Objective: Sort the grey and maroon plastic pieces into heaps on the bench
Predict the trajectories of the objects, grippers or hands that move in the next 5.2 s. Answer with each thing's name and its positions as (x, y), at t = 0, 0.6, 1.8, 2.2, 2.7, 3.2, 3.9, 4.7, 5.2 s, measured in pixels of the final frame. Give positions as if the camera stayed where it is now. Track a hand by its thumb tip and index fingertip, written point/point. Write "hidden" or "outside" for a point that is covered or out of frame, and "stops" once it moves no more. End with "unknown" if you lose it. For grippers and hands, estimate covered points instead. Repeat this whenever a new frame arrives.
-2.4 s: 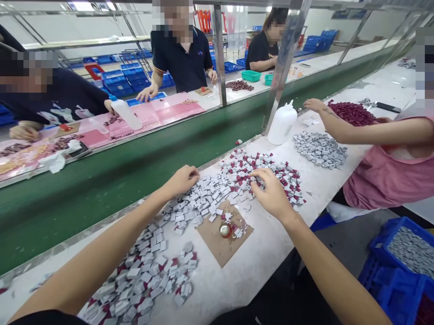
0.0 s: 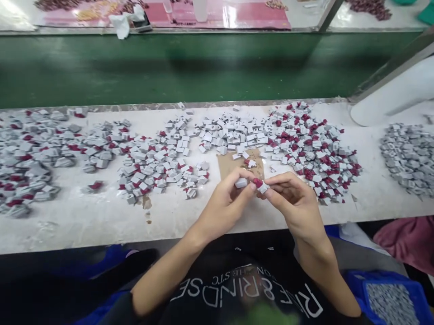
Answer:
grey and maroon plastic piece: (260, 185) (255, 180) (246, 171) (255, 163) (276, 164) (276, 169) (265, 166) (267, 172) (264, 174)
small grey plastic block: (241, 182) (223, 188) (229, 174) (231, 171) (235, 174) (230, 188) (238, 173) (255, 172) (256, 171)
left hand: (261, 183)/(258, 187) (230, 188)/(222, 184) (235, 177)/(234, 175) (233, 171)/(232, 175) (237, 180)/(239, 174) (231, 193)/(232, 194) (246, 177)/(244, 174) (256, 181)/(256, 176) (255, 187)/(255, 184)
right hand: (262, 190)/(264, 185) (264, 181)/(261, 178) (254, 176)/(250, 175) (261, 172)/(261, 168) (280, 171)/(281, 169) (278, 176)/(277, 174) (267, 175)/(267, 173) (264, 180)/(263, 177) (255, 185)/(255, 185)

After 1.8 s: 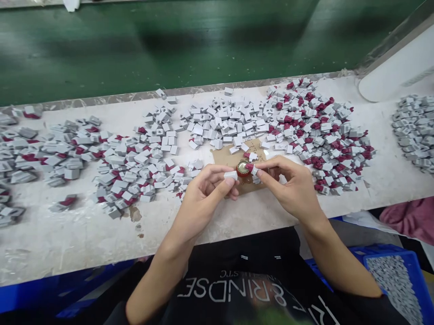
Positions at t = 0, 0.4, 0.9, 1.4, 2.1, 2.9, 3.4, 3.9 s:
grey and maroon plastic piece: (252, 169) (268, 160) (300, 159) (294, 164) (287, 164) (290, 172) (289, 178) (268, 154)
small grey plastic block: (231, 176) (233, 171) (238, 174) (233, 189) (243, 174) (269, 172) (274, 175) (254, 150)
left hand: (237, 175)/(235, 172) (235, 169)/(233, 173) (240, 178)/(241, 170) (233, 192)/(234, 193) (251, 174)/(247, 170) (264, 178)/(262, 171) (263, 186)/(262, 182) (255, 165)/(253, 161)
right hand: (258, 171)/(253, 170) (267, 166)/(268, 161) (290, 163)/(291, 160) (286, 168)/(285, 166) (276, 170)/(275, 167) (273, 176)/(272, 172) (264, 184)/(263, 184) (256, 164)/(248, 163)

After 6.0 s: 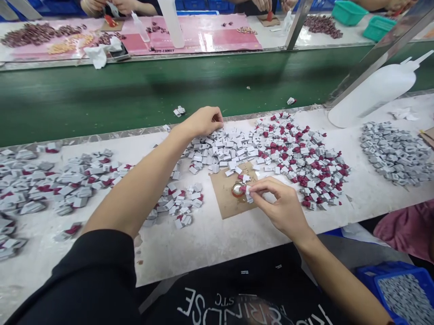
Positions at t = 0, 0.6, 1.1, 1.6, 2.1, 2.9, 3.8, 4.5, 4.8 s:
grey and maroon plastic piece: (246, 190) (247, 190) (274, 153) (272, 156) (270, 160) (213, 104) (202, 116) stops
small grey plastic block: hidden (215, 120) (237, 141) (253, 153) (258, 158) hidden (199, 118) stops
grey and maroon plastic piece: (291, 100) (291, 100) (291, 100) (291, 100) (291, 100) (232, 107) (269, 117) (258, 176) (254, 191)
left hand: (221, 129)/(221, 127) (215, 127)/(217, 121) (245, 148)/(239, 139) (262, 163)/(256, 155) (268, 170)/(257, 160) (213, 110)/(207, 106) (267, 110)/(259, 125) (233, 167)/(242, 161) (228, 170)/(232, 163)
right hand: (251, 191)/(248, 194) (250, 191)/(247, 194) (272, 158)/(269, 152) (268, 160)/(269, 153) (266, 164)/(267, 157) (231, 111)/(226, 101) (267, 123)/(271, 115) (260, 179)/(258, 176) (259, 192)/(255, 191)

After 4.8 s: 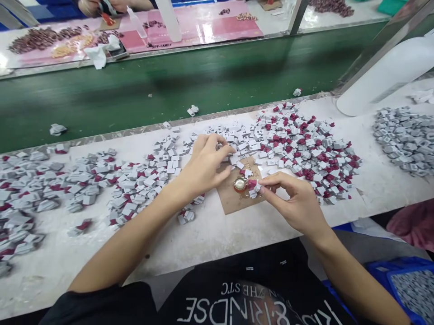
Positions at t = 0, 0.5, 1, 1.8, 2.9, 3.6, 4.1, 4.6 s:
grey and maroon plastic piece: (255, 185) (250, 187) (249, 187) (248, 187) (254, 169) (254, 168) (199, 104) (188, 100)
small grey plastic block: hidden hidden (218, 168) (224, 177) (243, 169) (245, 166) hidden hidden
grey and maroon plastic piece: (297, 92) (297, 92) (297, 92) (297, 92) (297, 92) (297, 92) (242, 97) (209, 100)
left hand: (229, 165)/(233, 158) (220, 166)/(217, 166) (217, 173)/(218, 169) (230, 182)/(227, 175) (252, 172)/(248, 168) (254, 172)/(250, 170) (205, 117)/(201, 113) (194, 108)/(192, 105)
right hand: (260, 187)/(257, 185) (255, 190)/(252, 190) (252, 188)/(249, 188) (253, 187)/(248, 189) (258, 170)/(257, 167) (252, 171)/(253, 171) (235, 118)/(229, 113) (210, 106)/(207, 105)

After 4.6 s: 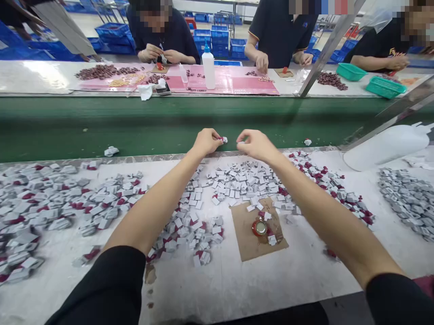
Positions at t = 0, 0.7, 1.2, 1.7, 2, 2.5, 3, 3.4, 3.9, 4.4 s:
grey and maroon plastic piece: (224, 140) (141, 144) stops
grey and maroon plastic piece: (241, 142) (309, 210) (328, 225) (281, 234) (279, 232) (284, 230) (316, 221) (328, 228) (283, 186) (220, 134)
small grey plastic block: hidden (200, 157) (259, 197) (251, 236) (251, 229) (260, 223) (291, 214) (300, 218) (260, 184) hidden
grey and maroon plastic piece: (308, 142) (308, 142) (308, 142) (308, 142) (308, 142) (308, 142) (308, 142) (308, 142) (308, 142) (230, 140)
left hand: (222, 143)/(221, 141) (211, 150)/(198, 157) (264, 204)/(251, 196) (248, 237)/(250, 230) (252, 232)/(248, 224) (263, 228)/(256, 218) (289, 218)/(278, 204) (294, 220)/(285, 209) (264, 192)/(254, 183) (219, 142)/(213, 140)
right hand: (239, 146)/(236, 144) (305, 212)/(301, 206) (305, 222)/(296, 222) (279, 229)/(278, 230) (277, 230)/(276, 231) (278, 227)/(278, 229) (299, 207)/(288, 208) (298, 210)/(288, 211) (264, 178)/(263, 185) (228, 144)/(224, 139)

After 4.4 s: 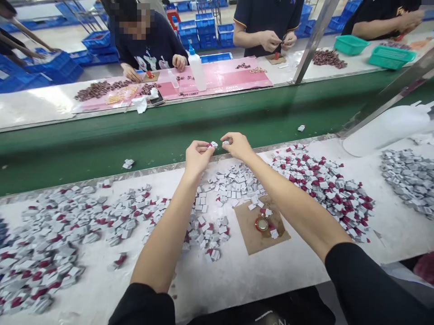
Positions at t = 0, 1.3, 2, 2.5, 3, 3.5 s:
grey and maroon plastic piece: (213, 144) (194, 164) stops
grey and maroon plastic piece: (225, 144) (275, 227) (273, 227) (284, 199) (281, 204) (231, 167)
small grey plastic block: hidden hidden (249, 202) (272, 198) (274, 202) (225, 170)
left hand: (215, 148)/(209, 146) (245, 189)/(246, 187) (257, 208)/(252, 203) (282, 206)/(273, 196) (283, 209)/(278, 202) (239, 172)/(230, 167)
right hand: (224, 147)/(220, 143) (277, 229)/(273, 226) (274, 229)/(270, 226) (291, 203)/(289, 198) (285, 206)/(284, 202) (253, 156)/(247, 149)

